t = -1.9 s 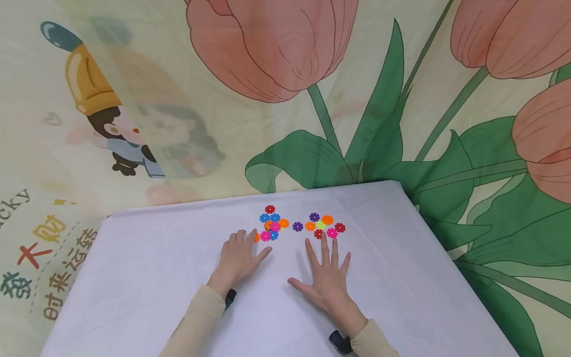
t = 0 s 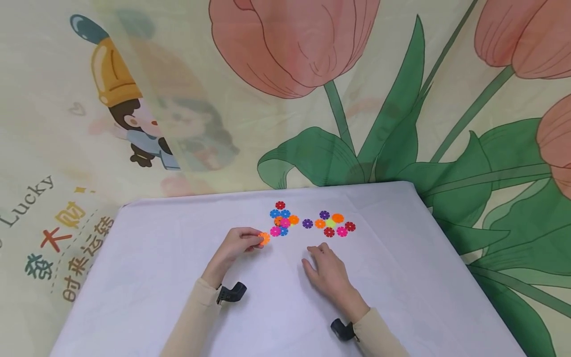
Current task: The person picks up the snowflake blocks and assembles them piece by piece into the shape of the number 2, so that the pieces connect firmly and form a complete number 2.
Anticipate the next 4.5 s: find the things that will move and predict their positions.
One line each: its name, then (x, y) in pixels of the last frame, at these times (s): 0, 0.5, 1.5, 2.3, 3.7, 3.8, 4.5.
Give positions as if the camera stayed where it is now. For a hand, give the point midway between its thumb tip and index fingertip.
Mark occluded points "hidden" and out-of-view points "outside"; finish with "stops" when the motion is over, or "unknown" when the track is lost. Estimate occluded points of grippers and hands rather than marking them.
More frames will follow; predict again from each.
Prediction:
orange snowflake block: (294, 220) (294, 220) (284, 234) (276, 246) stops
purple snowflake block: (308, 223) (308, 223) (308, 223) (308, 223) (305, 225) (305, 224) (289, 244)
left hand: (261, 237) (264, 239) (269, 239) (270, 246) stops
right hand: (304, 256) (298, 223) (283, 233) (279, 248) (306, 226) (305, 226) (288, 240)

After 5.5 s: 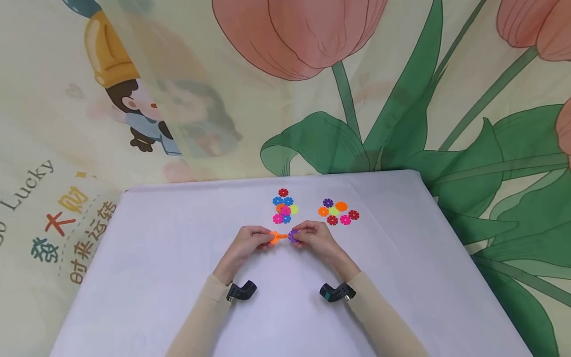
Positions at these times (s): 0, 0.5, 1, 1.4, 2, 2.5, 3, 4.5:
orange snowflake block: (274, 237) (276, 236) (277, 238) (275, 241) (273, 242) (267, 243) (265, 241) (268, 253)
orange snowflake block: (282, 236) (283, 235) (284, 236) (279, 238) (277, 237) (269, 238) (268, 234) (273, 245)
purple snowflake block: (293, 236) (293, 234) (294, 234) (290, 235) (287, 233) (279, 232) (277, 227) (279, 239)
pink snowflake block: (285, 211) (285, 211) (285, 211) (285, 211) (285, 211) (284, 209) (290, 228) (287, 239)
right hand: (291, 232) (292, 231) (291, 232) (288, 233) (294, 225) (281, 210) (291, 227) (288, 238)

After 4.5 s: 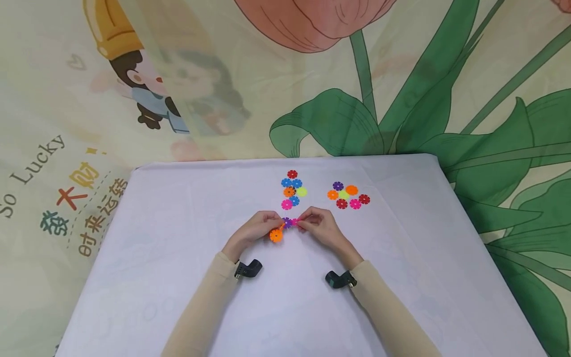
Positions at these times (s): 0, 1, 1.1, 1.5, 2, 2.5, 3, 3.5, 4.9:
orange snowflake block: (277, 236) (275, 241) (274, 240) (272, 239) (269, 234) (271, 234) (271, 234) (274, 237) (278, 249)
pink snowflake block: (295, 222) (295, 226) (294, 226) (290, 223) (285, 216) (288, 215) (289, 216) (292, 219) (289, 225)
blue snowflake block: (294, 200) (294, 200) (294, 200) (294, 200) (297, 206) (300, 212) (299, 215) (300, 216) (297, 221)
right hand: (297, 222) (294, 227) (294, 227) (295, 204) (292, 203) (300, 207) (300, 210) (301, 210) (297, 216)

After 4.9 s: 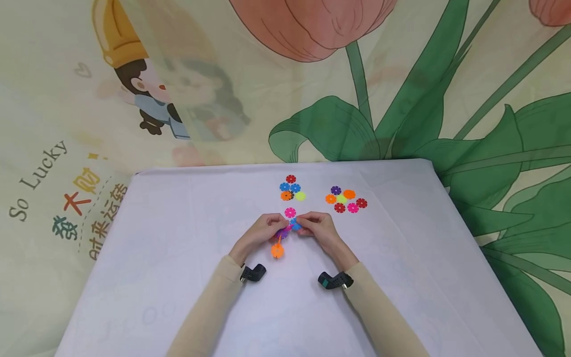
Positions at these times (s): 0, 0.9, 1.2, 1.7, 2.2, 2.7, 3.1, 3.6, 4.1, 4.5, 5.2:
pink snowflake block: (288, 228) (280, 229) (277, 227) (277, 227) (278, 229) stops
blue snowflake block: (295, 224) (286, 224) stops
yellow-green snowflake block: (301, 196) (301, 196) (301, 196) (301, 196) (301, 196) (301, 196) (299, 196) (297, 215) stops
right hand: (296, 219) (290, 211) (287, 213) (290, 220) (289, 222) (290, 211) (297, 197) (297, 211) stops

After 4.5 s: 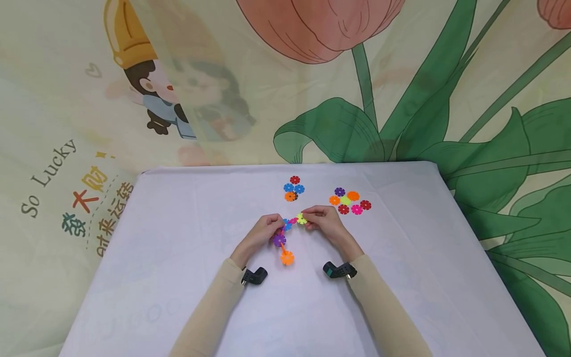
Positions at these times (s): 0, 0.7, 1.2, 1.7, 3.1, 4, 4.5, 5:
orange snowflake block: (290, 196) (290, 196) (290, 196) (290, 196) (308, 216) stops

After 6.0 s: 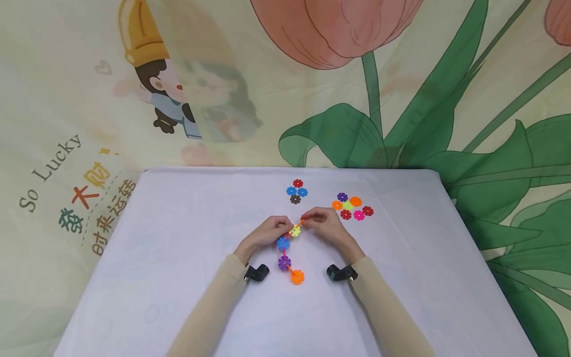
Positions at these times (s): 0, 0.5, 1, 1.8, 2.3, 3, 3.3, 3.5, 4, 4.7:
blue snowflake block: (302, 192) (303, 192) (304, 207) (307, 224) stops
dark brown snowflake block: (295, 199) (295, 199) (295, 199) (295, 199) (295, 199) (295, 199) (295, 199) (295, 199) (308, 206) (317, 221)
right hand: (301, 219) (300, 192) (305, 204) (307, 220) (306, 223) (305, 225) (304, 218) (299, 205) (304, 208) (312, 220)

